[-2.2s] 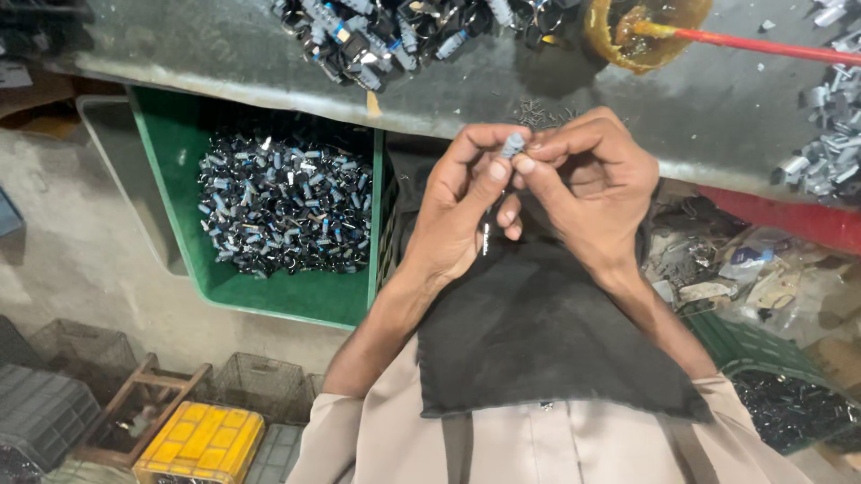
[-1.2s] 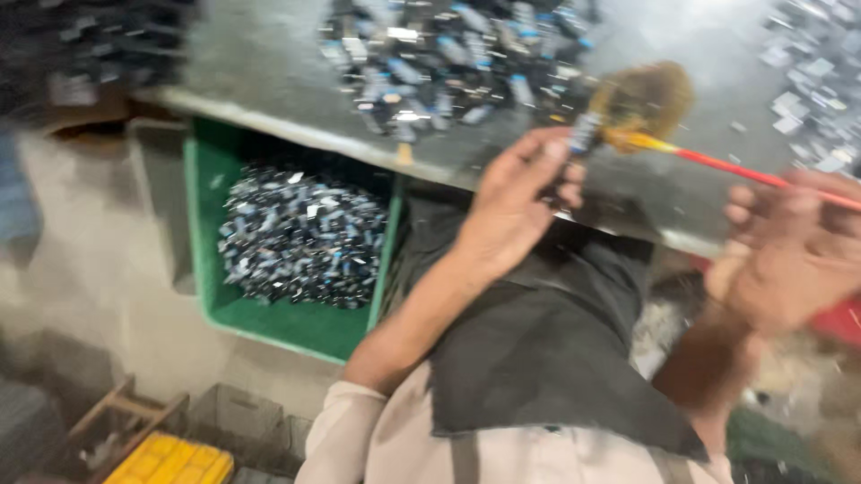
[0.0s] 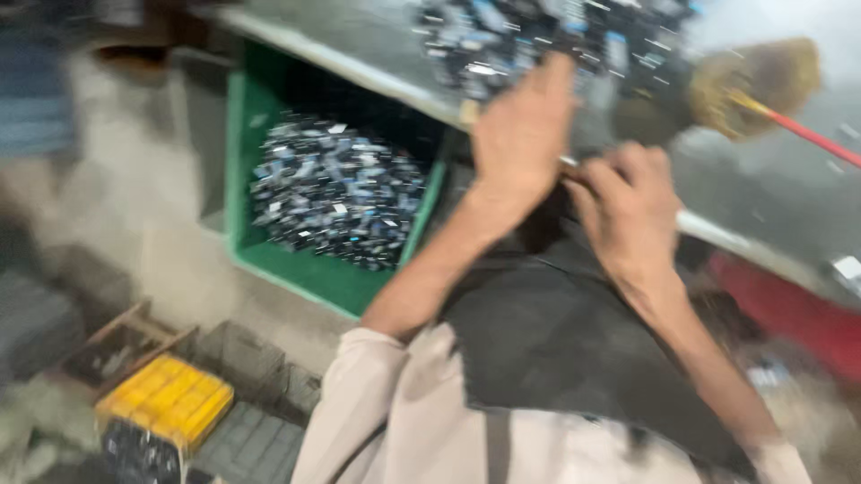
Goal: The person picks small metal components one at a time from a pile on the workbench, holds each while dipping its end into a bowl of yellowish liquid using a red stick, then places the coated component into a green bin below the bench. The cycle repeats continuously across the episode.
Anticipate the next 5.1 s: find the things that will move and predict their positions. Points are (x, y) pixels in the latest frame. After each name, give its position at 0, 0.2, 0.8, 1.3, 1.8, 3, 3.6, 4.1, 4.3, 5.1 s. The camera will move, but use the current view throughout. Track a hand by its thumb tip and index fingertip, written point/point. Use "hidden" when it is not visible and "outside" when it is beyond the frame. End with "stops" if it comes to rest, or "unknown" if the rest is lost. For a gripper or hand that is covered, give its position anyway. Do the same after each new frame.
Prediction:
red stick with yellow tip: (821, 141) (821, 141) (821, 141) (821, 141) (821, 141) (821, 141) outside outside stops
grey lock cylinder with key: hidden hidden hidden (593, 206) (596, 206) (610, 224) (681, 132) (495, 198) hidden hidden
left hand: (570, 103)/(557, 79) (570, 91)/(563, 63) (596, 92)/(612, 60) (582, 219)/(601, 201) (588, 213)/(608, 199) (592, 219)/(619, 206) (647, 134)/(672, 131) (485, 195)/(511, 187) (378, 194)/(373, 184) (555, 96)/(538, 74)
right hand: (571, 184)/(579, 165) (603, 187)/(610, 186) (653, 141)/(657, 140) (603, 218)/(622, 212) (613, 222)/(631, 212) (634, 235)/(672, 189) outside (649, 213)/(653, 186) (590, 199)/(598, 168) (562, 190)/(574, 148)

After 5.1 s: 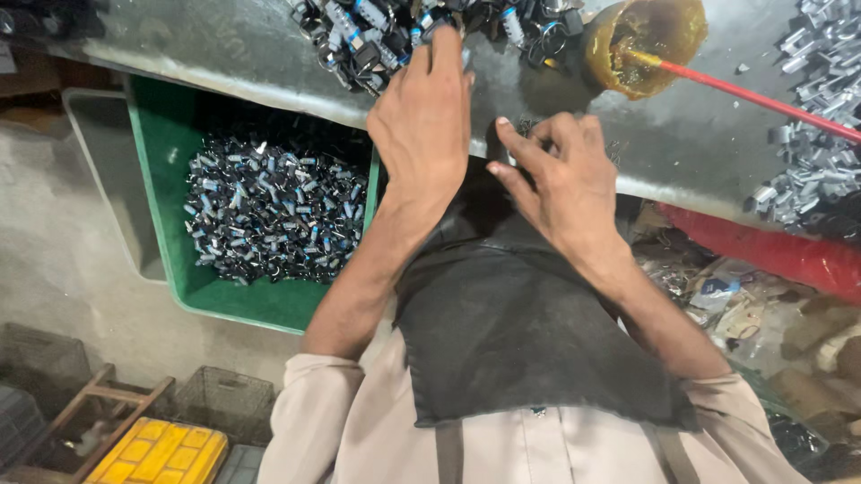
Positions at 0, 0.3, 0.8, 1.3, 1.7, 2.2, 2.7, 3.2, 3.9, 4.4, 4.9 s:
grey lock cylinder with key: hidden (422, 100) (459, 180) (484, 132) (508, 171) (517, 183) (525, 184) (566, 153) (569, 122) hidden hidden
left hand: (471, 77)/(448, 57) (440, 107)/(429, 94) (495, 191)/(493, 192) (497, 137)/(498, 118) (507, 190)/(517, 160) (512, 197)/(526, 169) (520, 198)/(534, 167) (542, 172)/(557, 147) (523, 136)/(560, 130) (369, 141)/(361, 118) (406, 64)/(380, 45)
right hand: (498, 170)/(500, 127) (499, 174)/(499, 156) (511, 201)/(523, 185) (528, 163)/(541, 154) (523, 184)/(540, 176) (534, 194)/(550, 195) (542, 198)/(559, 197) (689, 137)/(735, 107) (715, 138)/(706, 121) (496, 174)/(498, 126) (542, 178)/(552, 182)

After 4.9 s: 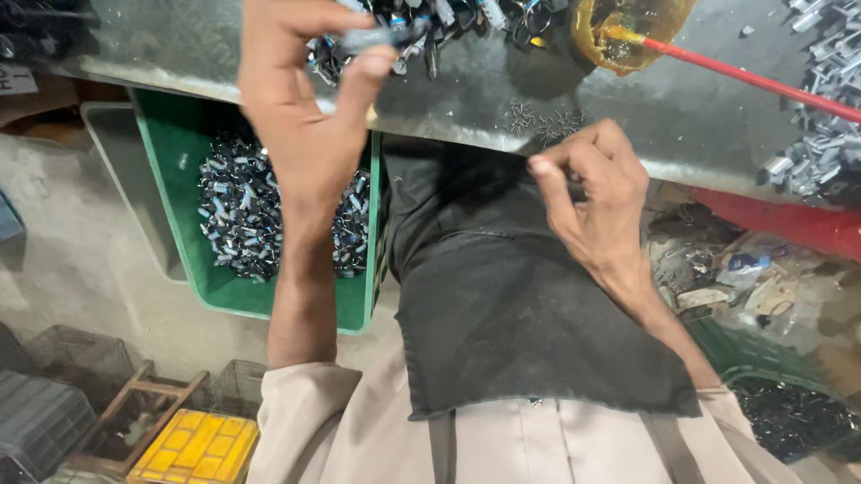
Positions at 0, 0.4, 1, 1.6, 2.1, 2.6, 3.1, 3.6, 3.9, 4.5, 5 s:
red stick with yellow tip: (748, 78) (748, 78) (748, 78) (748, 78) (748, 78) (748, 78) (780, 72) (776, 60) (754, 72) stops
grey lock cylinder with key: (379, 38) (518, 171) (517, 185) (518, 189) (529, 191) (533, 204) (581, 65) (565, 102) hidden hidden hidden
left hand: (381, 53)/(353, 37) (485, 152)/(543, 143) (499, 189)/(522, 172) (501, 193)/(523, 180) (513, 196)/(530, 185) (516, 194)/(545, 190) (545, 86)/(566, 68) (525, 122)/(552, 109) (323, 228)/(320, 219) (435, 213)/(436, 189) (575, 205)/(575, 196)
right hand: (539, 159)/(549, 162) (560, 163)/(571, 161) (532, 203)/(550, 192) (533, 206)/(545, 195) (543, 204)/(561, 202) (544, 200)/(586, 159) (794, 86)/(801, 76) (754, 94)/(768, 82) (630, 157)/(628, 132) (620, 185)/(620, 166) (587, 214)/(602, 203)

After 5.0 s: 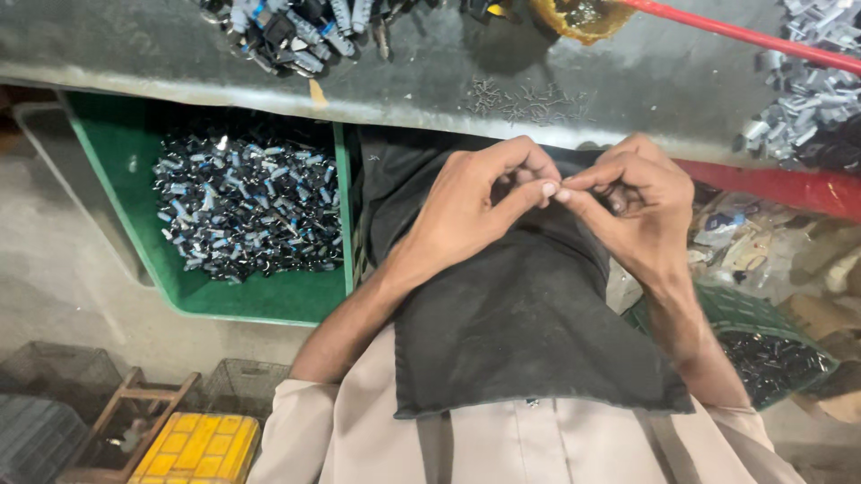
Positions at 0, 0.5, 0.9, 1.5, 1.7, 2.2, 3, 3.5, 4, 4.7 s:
red stick with yellow tip: (743, 36) (743, 36) (743, 36) (743, 36) (743, 36) (743, 36) (758, 23) (707, 30) stops
grey lock cylinder with key: hidden hidden hidden (455, 145) (472, 153) (480, 160) (536, 27) (514, 82) hidden hidden
left hand: (548, 186)/(548, 176) (457, 103)/(443, 97) (368, 16)/outside (440, 150)/(464, 120) (466, 168)/(480, 138) (462, 173)/(485, 148) (504, 48)/(530, 35) (470, 94)/(516, 71) (351, 57)/(341, 44) (378, 125)/(360, 95)
right hand: (563, 192)/(577, 180) (494, 140)/(503, 130) (550, 140)/(558, 150) (504, 168)/(525, 163) (492, 169)/(507, 158) (500, 176)/(512, 165) (782, 50)/(791, 36) (688, 69)/(667, 65) (435, 138)/(428, 97) (469, 146)/(472, 137)

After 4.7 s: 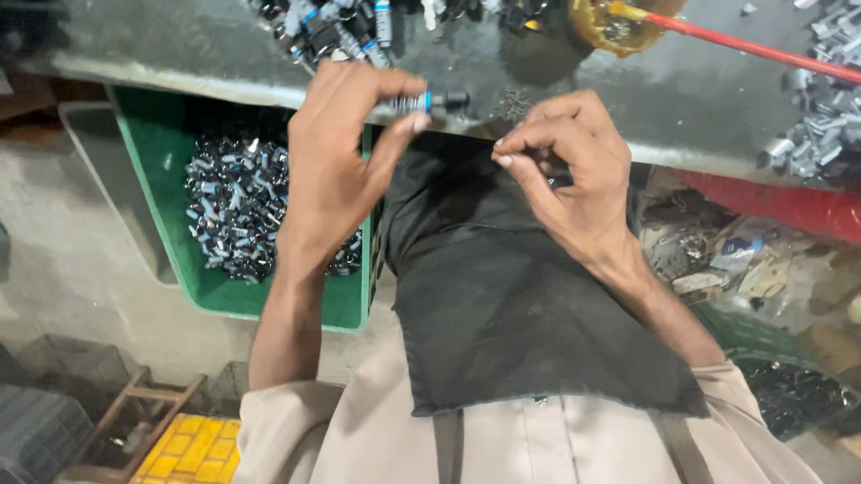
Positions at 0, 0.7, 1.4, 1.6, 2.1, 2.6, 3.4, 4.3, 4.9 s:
red stick with yellow tip: (753, 50) (753, 50) (753, 50) (753, 50) (797, 47) (800, 65) (772, 36) stops
grey lock cylinder with key: (420, 102) (460, 154) (507, 156) (509, 162) (565, 114) (590, 56) hidden hidden hidden
left hand: (418, 128)/(407, 98) (466, 161)/(462, 141) (489, 166)/(508, 149) (492, 167)/(517, 158) (534, 128)/(542, 116) (550, 70)/(579, 56) (351, 226)/(369, 207) (466, 26)/outside (389, 22)/(432, 57)
right hand: (502, 153)/(507, 143) (498, 178)/(509, 176) (513, 174)/(533, 168) (515, 178)/(539, 162) (777, 67)/(802, 46) (844, 102)/(833, 88) (640, 138)/(634, 114) (641, 171)/(651, 159) (606, 165)/(619, 165)

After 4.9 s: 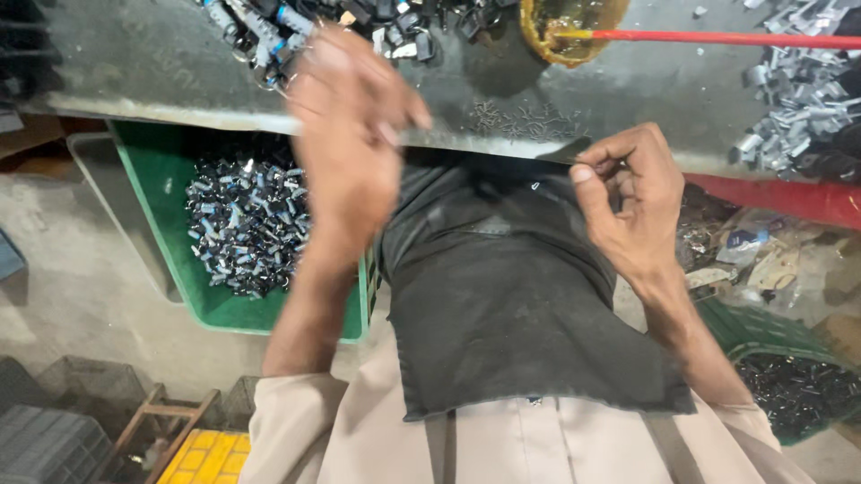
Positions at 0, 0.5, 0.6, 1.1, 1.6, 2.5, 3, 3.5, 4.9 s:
grey lock cylinder with key: hidden (494, 156) (495, 157) (499, 166) (503, 135) (392, 181) hidden hidden hidden
left hand: (348, 51)/(394, 79) (488, 168)/(511, 133) (487, 173)/(512, 141) (489, 178)/(516, 146) (483, 150)/(500, 127) (381, 181)/(423, 151) unknown
right hand: (580, 167)/(593, 166) (512, 176)/(527, 165) (511, 173)/(525, 166) (518, 176)/(533, 168) (641, 91)/(715, 43) (648, 112)/(651, 87) (611, 174)/(611, 144) (610, 187)/(622, 196) (513, 197)/(540, 155)

